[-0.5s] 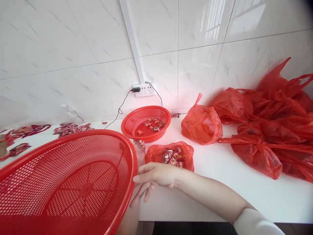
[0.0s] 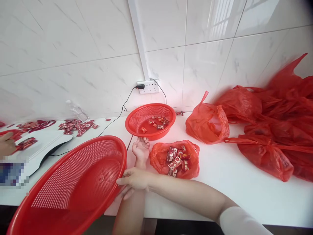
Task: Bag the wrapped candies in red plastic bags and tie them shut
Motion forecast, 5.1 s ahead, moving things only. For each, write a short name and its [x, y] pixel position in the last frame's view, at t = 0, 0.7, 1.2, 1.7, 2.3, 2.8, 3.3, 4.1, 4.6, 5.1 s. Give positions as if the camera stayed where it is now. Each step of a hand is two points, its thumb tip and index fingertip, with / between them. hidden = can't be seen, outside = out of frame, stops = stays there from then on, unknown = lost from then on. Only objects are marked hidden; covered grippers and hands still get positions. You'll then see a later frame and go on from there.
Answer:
red plastic colander: [83, 167] [84, 158] stops
red plastic bag: [175, 159] [175, 159] [179, 162] [199, 148] [197, 154] [192, 149] [193, 144] [193, 139] [187, 148] [188, 152]
left hand: [142, 136]/[143, 133] [148, 144]/[148, 144] [153, 155]/[152, 159] [147, 125]/[138, 101] [196, 154]/[193, 148] [183, 123]/[195, 132] [179, 122]/[183, 123] [176, 121]/[185, 122] [162, 133]/[157, 140] [166, 133]/[164, 131]

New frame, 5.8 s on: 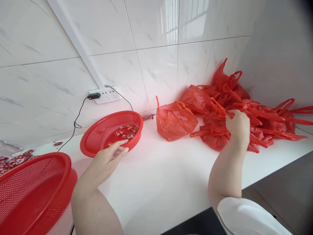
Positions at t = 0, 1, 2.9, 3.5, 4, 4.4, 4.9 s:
red plastic bag: [230, 119] [219, 124] stops
red plastic bag: hidden hidden [155, 136] [163, 155] [152, 143] [156, 148] [149, 179]
red bag of spare bags: [176, 121] [168, 133] [163, 125] stops
left hand: [127, 149]/[128, 141] [155, 153]/[146, 131] unknown
right hand: [226, 116]/[225, 111] [164, 134]/[164, 137] [178, 123]/[172, 117] [154, 133]/[154, 133] [210, 106]/[210, 103] [164, 149]/[161, 149] [161, 164]/[160, 167]

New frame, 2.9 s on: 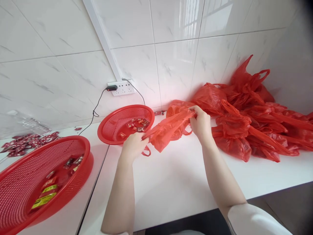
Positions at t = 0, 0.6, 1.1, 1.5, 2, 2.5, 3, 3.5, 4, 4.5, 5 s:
red plastic colander: [126, 124] [126, 124] [126, 124] [126, 124] [126, 124] [126, 124] [126, 124] [126, 125] [134, 112] [152, 114] [140, 114]
red plastic bag: [169, 129] [178, 147] [166, 135] [167, 141] [160, 169] [158, 165] [160, 165] [157, 167] stops
bunch of wrapped candies: [137, 125] [137, 125] [137, 125] [137, 125] [137, 125] [137, 125] [137, 125] [137, 125] [150, 129] [157, 140] [155, 136]
right hand: [192, 119]/[185, 112] [168, 126]/[167, 126] [231, 104]/[232, 101] [173, 144]/[170, 144] [171, 157]/[169, 160] [167, 160]/[165, 155] [165, 170]/[157, 153] [165, 150]/[160, 144] [159, 127]/[157, 121] [159, 151]/[154, 134] [166, 140]/[158, 136]

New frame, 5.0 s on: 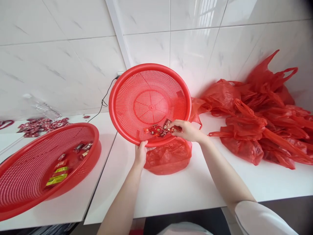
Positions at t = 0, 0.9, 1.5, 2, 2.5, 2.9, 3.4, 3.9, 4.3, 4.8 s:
red plastic colander: [150, 106] [165, 105] [153, 104] [143, 101] [159, 104] [153, 103] [154, 102] [160, 101] [154, 102] [158, 100]
bunch of wrapped candies: [163, 129] [164, 136] [165, 132] [165, 132] [163, 132] [165, 134] [161, 133] [168, 155] stops
left hand: [147, 140]/[145, 133] [154, 143]/[151, 135] [148, 140]/[145, 133] [143, 139]/[140, 131] [150, 141]/[147, 133] [146, 140]/[146, 135] [147, 140]/[145, 133] [151, 141]/[147, 132] [148, 140]/[146, 133] [151, 141]/[148, 132]
right hand: [174, 134]/[167, 130] [167, 141]/[161, 131] [169, 133]/[170, 134] [169, 143]/[170, 139] [163, 145]/[163, 125] [172, 141]/[161, 128] [166, 146]/[160, 130] [164, 139]/[158, 128] [165, 136]/[159, 138] [163, 133]/[159, 127]

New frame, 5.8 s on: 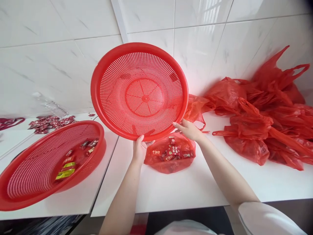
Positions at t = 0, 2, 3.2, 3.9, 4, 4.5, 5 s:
red plastic colander: [52, 164] [150, 115] [153, 114] stops
red plastic colander: [140, 93] [56, 187] [57, 156] stops
red plastic bag: [170, 154] [170, 154] [172, 156] [182, 149] [185, 155] [174, 149] [170, 140]
left hand: [143, 134]/[143, 129] [147, 138]/[147, 131] [147, 153]/[142, 160] [181, 143]/[178, 121] [185, 138]/[185, 128] [172, 120]/[179, 125] [164, 116]/[172, 120]
right hand: [172, 123]/[174, 126] [112, 174]/[112, 178] [188, 141]/[189, 136] [181, 119]/[186, 118] [175, 125]/[176, 123] [183, 118]/[181, 118] [189, 118]/[182, 112]

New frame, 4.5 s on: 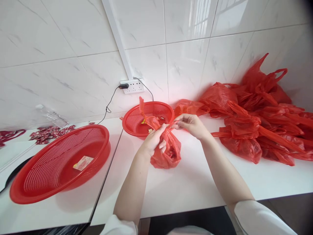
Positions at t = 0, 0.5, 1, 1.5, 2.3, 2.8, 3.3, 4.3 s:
red plastic bag: [166, 149] [163, 141] [168, 140] [172, 139] [172, 147] [167, 145] [171, 146] [169, 142]
left hand: [166, 124]/[174, 128] [159, 121]/[167, 124] [151, 120]/[153, 122] [158, 120]/[158, 126] [168, 124]/[177, 126] [162, 122]/[171, 120] [171, 128]/[173, 139] [152, 126]/[150, 136]
right hand: [176, 122]/[176, 122] [181, 121]/[175, 116] [180, 115]/[191, 127] [194, 106]/[190, 120] [179, 130]/[179, 134] [189, 131]/[190, 133] [175, 139]/[165, 126] [205, 132]/[212, 139]

